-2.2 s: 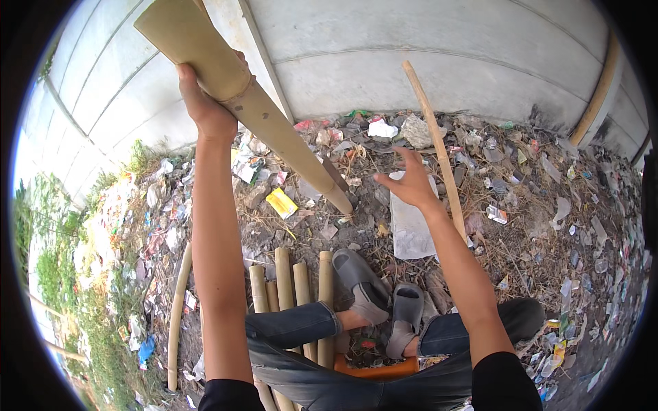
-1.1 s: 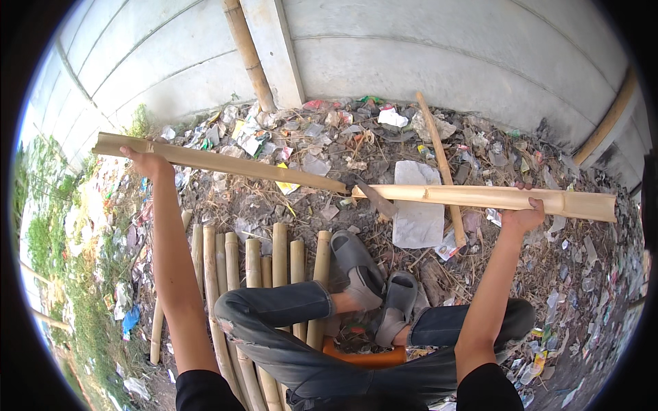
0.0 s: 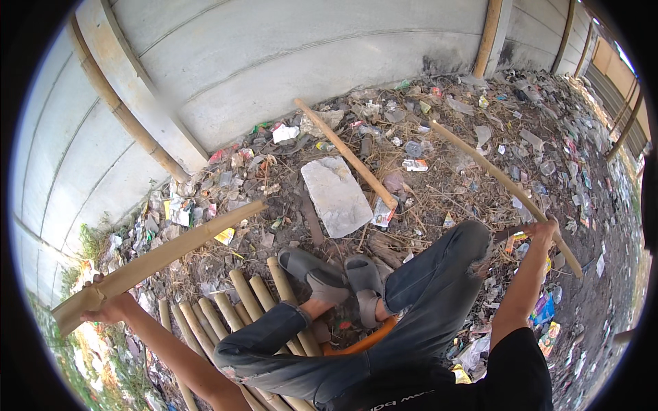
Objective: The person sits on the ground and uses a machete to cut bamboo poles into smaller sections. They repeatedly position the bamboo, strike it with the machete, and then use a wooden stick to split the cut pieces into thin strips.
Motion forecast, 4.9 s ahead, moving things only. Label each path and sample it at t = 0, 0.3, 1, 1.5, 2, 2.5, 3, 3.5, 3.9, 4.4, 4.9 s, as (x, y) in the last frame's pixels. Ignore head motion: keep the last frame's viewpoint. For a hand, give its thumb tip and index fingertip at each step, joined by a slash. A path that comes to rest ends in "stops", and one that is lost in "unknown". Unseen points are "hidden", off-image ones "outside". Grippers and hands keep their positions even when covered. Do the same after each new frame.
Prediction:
split bamboo half, pale: (513, 189) (476, 201) stops
split bamboo half, olive: (164, 254) (191, 231) (442, 91) (450, 209) stops
machete: (309, 218) (309, 218) (309, 218) (309, 218) (309, 218) (309, 218) (307, 210) (306, 203) (312, 218) (337, 231) (331, 238)
thick green bamboo pole: (293, 305) (293, 305) (293, 305) (293, 305) (293, 305) (293, 305) (176, 340) (99, 295) (157, 208) (248, 221) (142, 278)
left hand: (85, 312)/(87, 282) (79, 340)/(73, 291) (183, 339)/(167, 331) (212, 357)/(203, 355) (187, 374)/(184, 369) (284, 372)/(273, 366) (209, 364)/(176, 357) unknown
right hand: (554, 214)/(548, 217) (438, 209)/(448, 172) (513, 173)/(519, 154) (474, 205)/(475, 191) (372, 212)/(368, 203) (309, 243)/(312, 232) (313, 235)/(313, 223) (309, 236)/(313, 216) (315, 218)/(317, 209) (346, 230)/(337, 233) (341, 239)/(336, 242)

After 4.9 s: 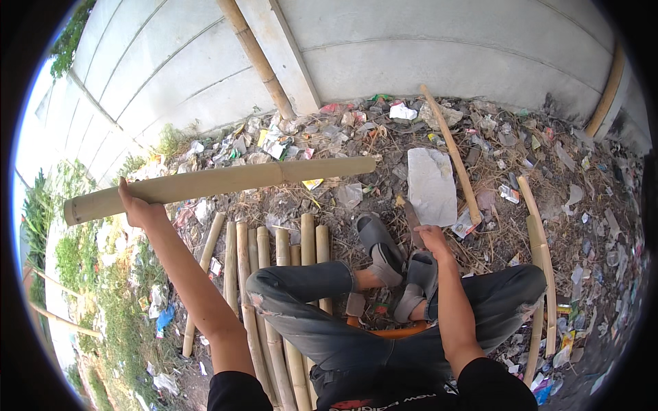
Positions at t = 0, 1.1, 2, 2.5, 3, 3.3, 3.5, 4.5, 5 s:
machete: (413, 224) (405, 234) (416, 200) (484, 173) (420, 76) (403, 80) (390, 88) (237, 85) (189, 74)
thick green bamboo pole: (221, 181) (263, 269) (287, 144) (334, 114) (357, 90) (359, 89) (353, 90) (293, 94) (279, 92)
left hand: (124, 178)/(131, 185) (303, 234)/(284, 218) (305, 141)/(286, 122) (342, 130)/(325, 109) (363, 105)/(346, 88) (365, 105)/(348, 87) (358, 106)/(342, 87) (225, 110)/(232, 94) (183, 103)/(199, 97)
right hand: (421, 230)/(415, 230) (412, 241)/(404, 237) (413, 200)/(416, 197) (488, 142)/(487, 136) outside outside outside/(348, 1) (237, 11)/(240, 8) (266, 67)/(269, 25)

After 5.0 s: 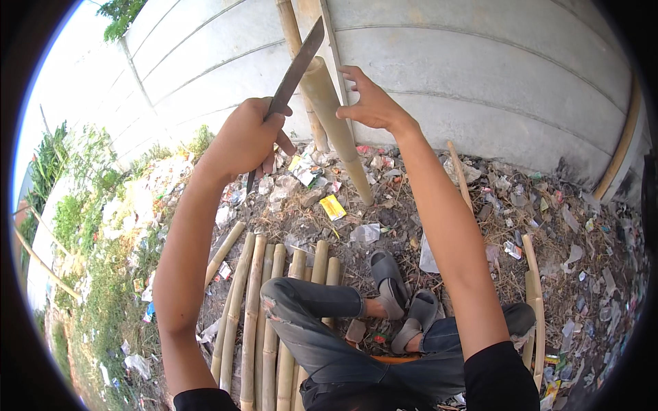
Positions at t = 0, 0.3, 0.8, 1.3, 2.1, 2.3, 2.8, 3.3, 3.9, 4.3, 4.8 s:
machete: (284, 95) (284, 84) (279, 84) (278, 76) (273, 78) (273, 78) (280, 70) (264, 61) (232, 49) (283, 57) (293, 75)
thin tan bamboo stick: (464, 190) (464, 190) (464, 190) (464, 190) (464, 190) (464, 190) (464, 190) (464, 190) (479, 182) (479, 153) (597, 93)
thick green bamboo pole: (337, 128) (333, 126) (328, 128) (328, 126) (327, 124) (329, 121) (334, 119) (374, 120) (375, 121) (380, 104) (339, 115)
left hand: (280, 116)/(287, 116) (281, 105)/(287, 109) (277, 100)/(280, 106) (266, 97)/(256, 118) (264, 95)/(252, 120) (263, 96)/(250, 121) (269, 90)/(255, 115) (237, 98)/(225, 116) (206, 106)/(199, 109) (264, 93)/(251, 115) (275, 102)/(259, 122)
right hand: (337, 107)/(343, 70) (312, 119)/(329, 92) (309, 121)/(325, 95) (309, 121)/(327, 98) (309, 117)/(327, 94) (311, 116)/(329, 92) (317, 112)/(336, 90) (441, 217)/(452, 210) (469, 251)/(478, 244) (475, 228)/(476, 232) (579, 45)/(584, 51)

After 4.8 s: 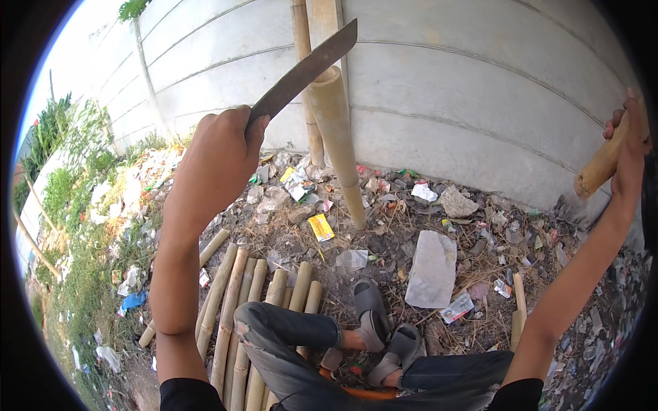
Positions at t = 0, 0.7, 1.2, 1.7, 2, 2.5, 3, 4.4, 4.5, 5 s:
machete: (291, 84) (283, 86) (314, 63) (334, 32) (348, 30) (329, 251) hidden (302, 293) (304, 293) (303, 280)
thin tan bamboo stick: (617, 144) (439, 101) (629, 140) (532, 120) (455, 117) (441, 194) (501, 237) (501, 274) stops
thick green bamboo pole: (339, 144) (334, 150) (350, 148) (366, 133) (370, 135) (433, 152) (433, 152) (448, 228) (444, 222) (393, 214)
left hand: (264, 116)/(243, 138) (268, 108)/(246, 129) (294, 69)/(267, 75) (316, 37)/(277, 56) (324, 43)/(291, 53) (367, 148)/(314, 139) (367, 219)/(349, 198) (306, 286)/(301, 281) (306, 287)/(301, 281) (299, 279)/(294, 277)
right hand: (619, 98)/(619, 103) (530, 226)/(540, 214) (603, 157)/(604, 150) unknown

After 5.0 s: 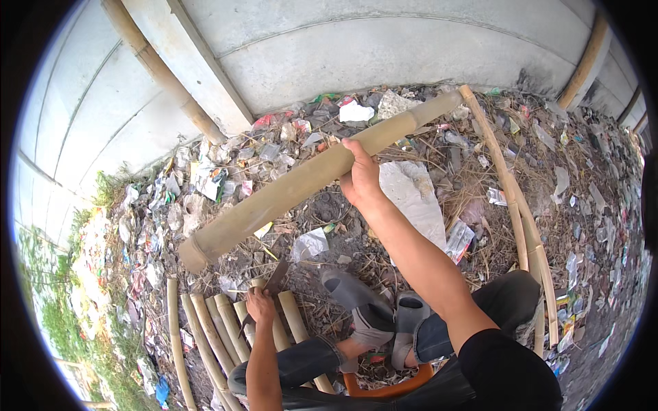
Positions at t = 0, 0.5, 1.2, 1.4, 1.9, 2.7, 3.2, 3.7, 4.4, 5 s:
machete: (271, 286) (211, 319) outside outside hidden hidden hidden hidden hidden hidden
thick green bamboo pole: (329, 166) outside (278, 114) (255, 124) (223, 169) (217, 179) (211, 184) (205, 181) (254, 97) (271, 94)
left hand: (266, 292)/(260, 291) (212, 330)/(210, 331) outside/(156, 388) outside/(130, 399) unknown
right hand: (344, 143)/(351, 139) outside (237, 201)/(269, 165) (205, 218)/(231, 185) (197, 246)/(206, 215) (195, 253)/(197, 229) (194, 255)/(194, 235) (195, 262)/(182, 230) unknown

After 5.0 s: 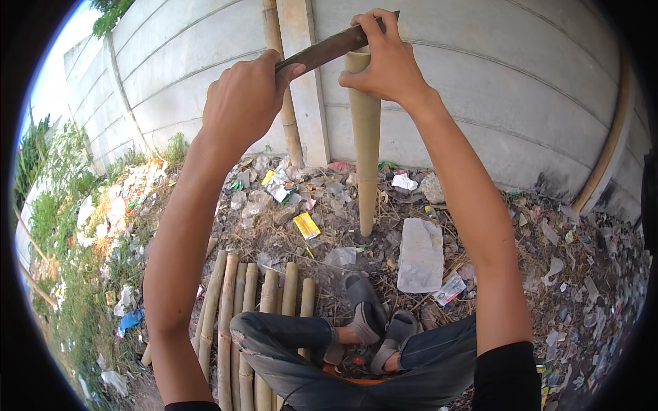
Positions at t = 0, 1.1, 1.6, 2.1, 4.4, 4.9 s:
machete: (314, 57) (301, 6) (340, 20) (349, 25) (358, 99) (370, 110)
thin tan bamboo stick: hidden (485, 267) (501, 246) (625, 128) hidden (484, 170)
thick green bamboo pole: (366, 142) (343, 125) (377, 121) (380, 125) (377, 140) (384, 145)
left hand: (301, 67)/(273, 75) (265, 23)/(249, 13) (321, 21)/(295, 27) (330, 27)/(309, 34) (350, 103)/(331, 109) (364, 116)/(345, 118)
right hand: (348, 75)/(358, 24) (487, 308)/(498, 301) (502, 287)/(502, 291) unknown

